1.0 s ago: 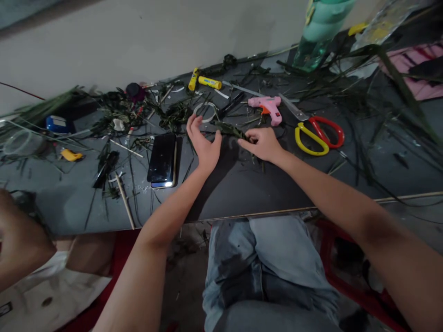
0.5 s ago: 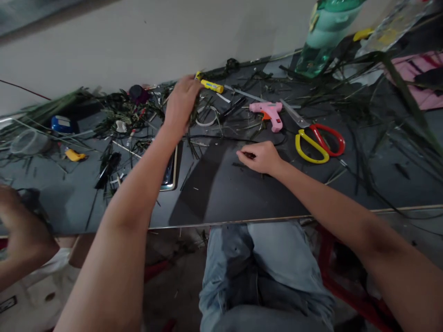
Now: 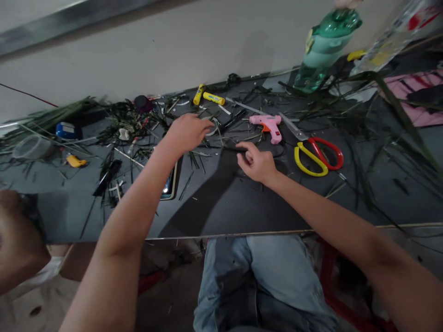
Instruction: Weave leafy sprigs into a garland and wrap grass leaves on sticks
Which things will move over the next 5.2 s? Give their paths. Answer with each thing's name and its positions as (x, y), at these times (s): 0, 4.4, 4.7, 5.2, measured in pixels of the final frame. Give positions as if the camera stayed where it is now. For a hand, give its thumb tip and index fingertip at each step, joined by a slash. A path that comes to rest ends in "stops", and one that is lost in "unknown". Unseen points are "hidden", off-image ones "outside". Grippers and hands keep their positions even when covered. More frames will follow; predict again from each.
woven leafy sprig garland: (192, 148) (179, 130) stops
long green grass leaf: (401, 115) (422, 71) (256, 193) (239, 195)
left hand: (206, 130)/(211, 127) (215, 157)/(215, 152) (245, 156)/(252, 163) (249, 182)/(241, 186)
right hand: (238, 157)/(235, 149) (400, 99)/(401, 103) (250, 208)/(264, 211) (227, 155)/(239, 159)

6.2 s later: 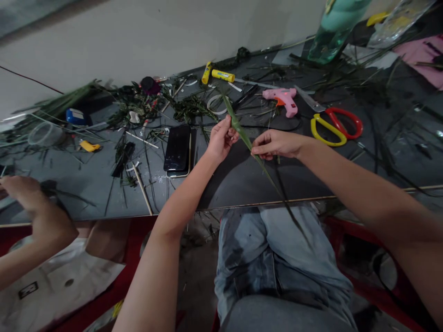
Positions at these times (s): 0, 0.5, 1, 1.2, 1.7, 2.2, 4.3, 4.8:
long green grass leaf: (255, 155) (247, 149) (251, 148) (250, 148) (251, 151) (252, 148) hidden (343, 85)
left hand: (229, 108)/(231, 128) (245, 121)/(241, 127) (244, 127)/(242, 131) (245, 129)/(243, 134) (246, 131)/(242, 136) (244, 138)/(242, 139) (178, 50)/(172, 78) (275, 69)/(272, 78)
right hand: (246, 154)/(255, 155) (242, 131)/(247, 135) (240, 125)/(247, 128) (241, 129)/(248, 130) (239, 136)/(249, 137) (243, 137)/(247, 137) unknown

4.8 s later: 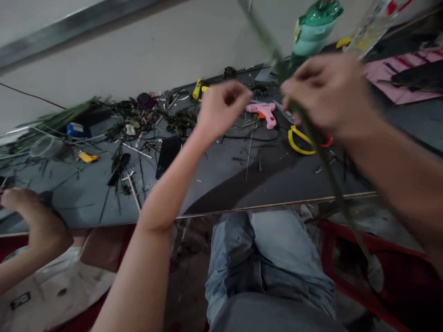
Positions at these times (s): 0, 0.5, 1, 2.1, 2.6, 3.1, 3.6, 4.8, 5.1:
long green grass leaf: (299, 109) (235, 143) (242, 139) (237, 150) (240, 149) (240, 141) (243, 128) (242, 141) (245, 140)
left hand: (246, 95)/(246, 101) (241, 131)/(242, 137) (243, 133)/(237, 131) (235, 126)/(238, 139) (239, 129)/(236, 132) (242, 139)/(238, 142) (239, 130)/(234, 142) (240, 134)/(234, 147) (245, 138)/(241, 148)
right hand: (270, 98)/(273, 106) (239, 126)/(239, 131) (237, 133)/(238, 135) (235, 144)/(238, 147) (234, 141)/(240, 142) (237, 136)/(246, 139) (242, 133)/(245, 136) (234, 139)/(244, 148) (239, 138)/(248, 149)

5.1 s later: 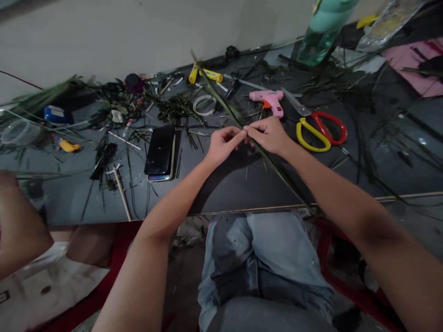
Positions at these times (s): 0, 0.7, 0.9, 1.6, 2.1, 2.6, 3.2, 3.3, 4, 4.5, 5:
long green grass leaf: (247, 132) (244, 141) (247, 138) (244, 142) (242, 140) (241, 142) (239, 133) (239, 133) (239, 135) (245, 131) (246, 132)
left hand: (248, 129)/(242, 141) (246, 128)/(233, 144) (245, 119)/(233, 141) (238, 118)/(233, 139) (243, 124)/(233, 143) (244, 123)/(233, 142) (232, 119)/(233, 133) (233, 119)/(234, 134) (239, 120)/(236, 128) (254, 136)/(242, 137) (247, 128)/(238, 143)
right hand: (240, 129)/(250, 142) (239, 130)/(257, 140) (241, 121)/(249, 137) (236, 134)/(246, 147) (238, 140)/(248, 146) (236, 134)/(246, 146) (239, 126)/(247, 141) (240, 125)/(247, 141) (238, 128)/(245, 132) (236, 124)/(244, 130) (240, 123)/(249, 129)

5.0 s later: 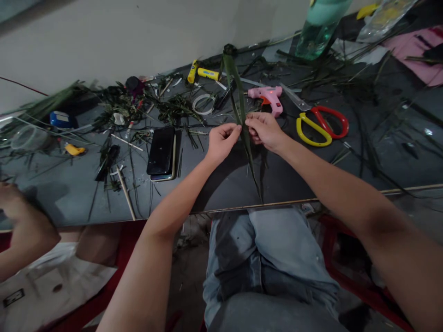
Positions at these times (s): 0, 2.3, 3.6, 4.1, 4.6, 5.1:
long green grass leaf: (244, 129) (214, 148) (219, 165) (210, 165) (219, 159) (211, 154)
scissors with red and yellow handles: (311, 116) (311, 116) (310, 117) (332, 100) (317, 145) hidden
left hand: (245, 124)/(237, 140) (216, 145)/(210, 157) (225, 163)/(224, 170) (214, 163)/(213, 170) (223, 159)/(221, 167) (217, 153)/(214, 160)
right hand: (239, 120)/(247, 126) (391, 66)/(393, 58) (311, 131)/(322, 113) (334, 116)/(334, 118) (311, 154)/(311, 159) unknown

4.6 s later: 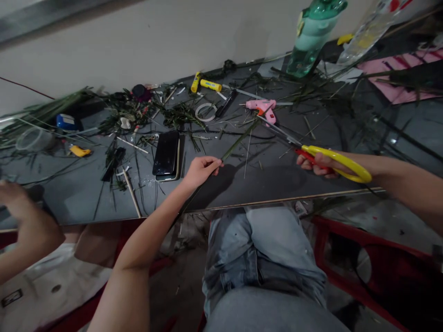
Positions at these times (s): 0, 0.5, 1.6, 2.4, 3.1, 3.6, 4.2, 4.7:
long green grass leaf: (220, 161) (213, 157) (174, 155) (206, 127) (214, 139) (216, 144) (218, 145) (220, 141)
scissors with red and yellow handles: (305, 150) hidden (337, 150) (294, 158) (286, 145) (281, 146) (281, 148) hidden
left hand: (224, 161)/(222, 168) (219, 156)/(215, 163) (174, 146)/(183, 153) (203, 131)/(205, 134) (209, 144)/(208, 146) (209, 149)/(209, 153) (212, 149)/(213, 153) (213, 144)/(214, 147)

